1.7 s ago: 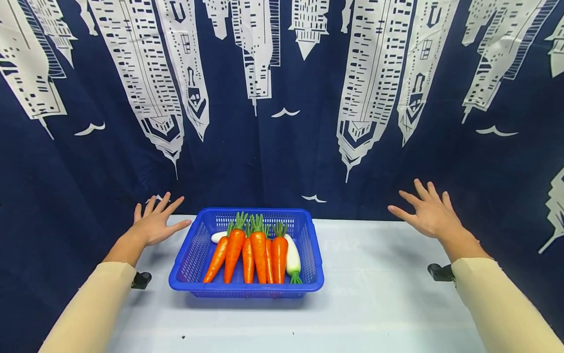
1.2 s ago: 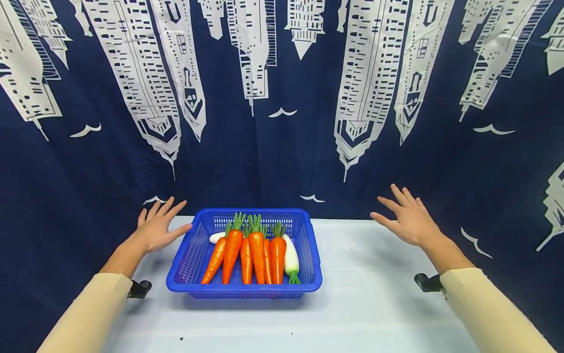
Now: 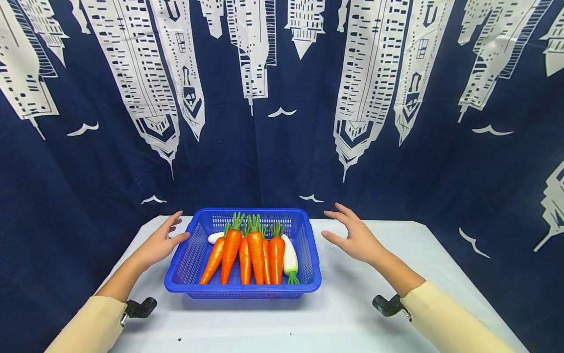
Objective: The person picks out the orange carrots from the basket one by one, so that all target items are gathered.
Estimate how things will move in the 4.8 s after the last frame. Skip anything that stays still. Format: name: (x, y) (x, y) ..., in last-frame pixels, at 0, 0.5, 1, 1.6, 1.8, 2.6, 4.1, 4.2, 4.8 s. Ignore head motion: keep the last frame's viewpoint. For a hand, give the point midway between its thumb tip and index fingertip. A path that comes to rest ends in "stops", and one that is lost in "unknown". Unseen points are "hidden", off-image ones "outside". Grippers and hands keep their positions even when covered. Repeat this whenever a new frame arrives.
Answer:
left hand: (192, 223) (190, 228) (190, 234) stops
right hand: (330, 223) (312, 225) (298, 229) (285, 231) (283, 231) (278, 233) (278, 245) stops

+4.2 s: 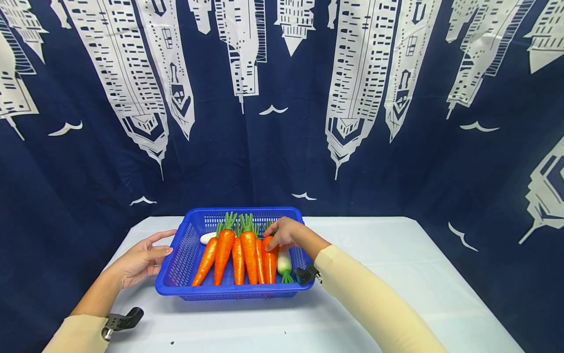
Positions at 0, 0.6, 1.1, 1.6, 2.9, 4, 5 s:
orange carrot with green top: (270, 256) (270, 255) (269, 255) (270, 252) (278, 242) (306, 235) (327, 241)
right hand: (271, 244) (271, 245) (271, 243) (271, 243) (282, 223) (310, 214) (334, 222)

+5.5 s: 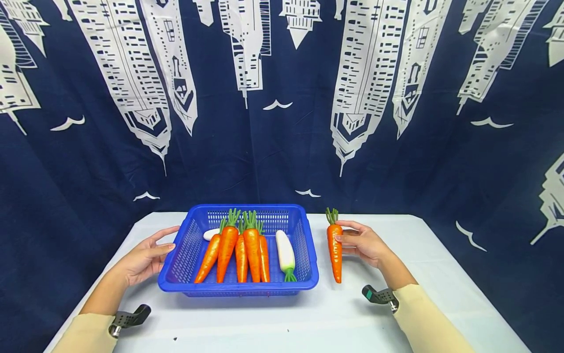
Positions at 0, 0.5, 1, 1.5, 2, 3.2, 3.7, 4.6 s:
right hand: (340, 231) (338, 238) (338, 239) (338, 240) (339, 240) (341, 233) (331, 228) (295, 233)

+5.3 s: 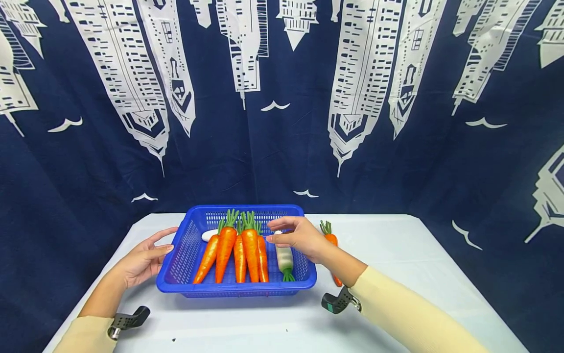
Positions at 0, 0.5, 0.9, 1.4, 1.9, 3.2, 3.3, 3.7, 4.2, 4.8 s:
orange carrot with green top: (251, 249) (251, 249) (251, 249) (251, 249) (251, 249) (253, 249) (254, 249) (257, 246) (260, 239) (267, 236)
right hand: (273, 233) (263, 233) (260, 234) (259, 235) (256, 238) (255, 238) (255, 237) (259, 232) (264, 223) (271, 217)

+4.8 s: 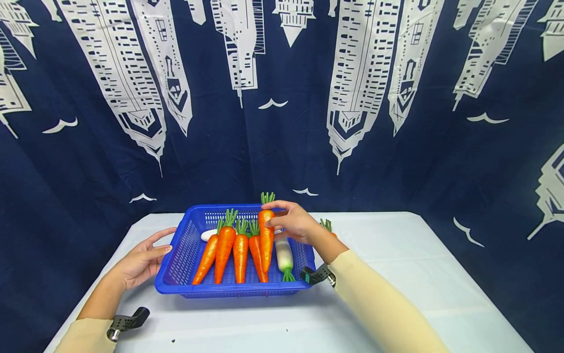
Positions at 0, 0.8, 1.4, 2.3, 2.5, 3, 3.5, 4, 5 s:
orange carrot with green top: (266, 235) (278, 232) (288, 234) (311, 236) (316, 237) (331, 238) (341, 242) (348, 246) (347, 251)
right hand: (270, 216) (282, 211) (293, 213) (317, 217) (322, 217) (337, 218) (347, 223) (352, 230) (350, 236)

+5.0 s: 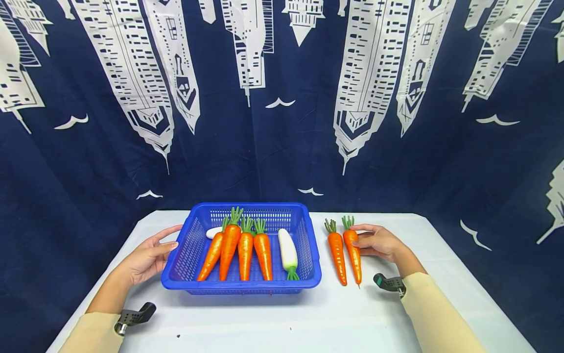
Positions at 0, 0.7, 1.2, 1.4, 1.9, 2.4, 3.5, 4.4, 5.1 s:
right hand: (356, 236) (355, 238) (357, 238) (357, 239) (357, 239) (355, 231) (316, 229) (287, 231) (268, 227)

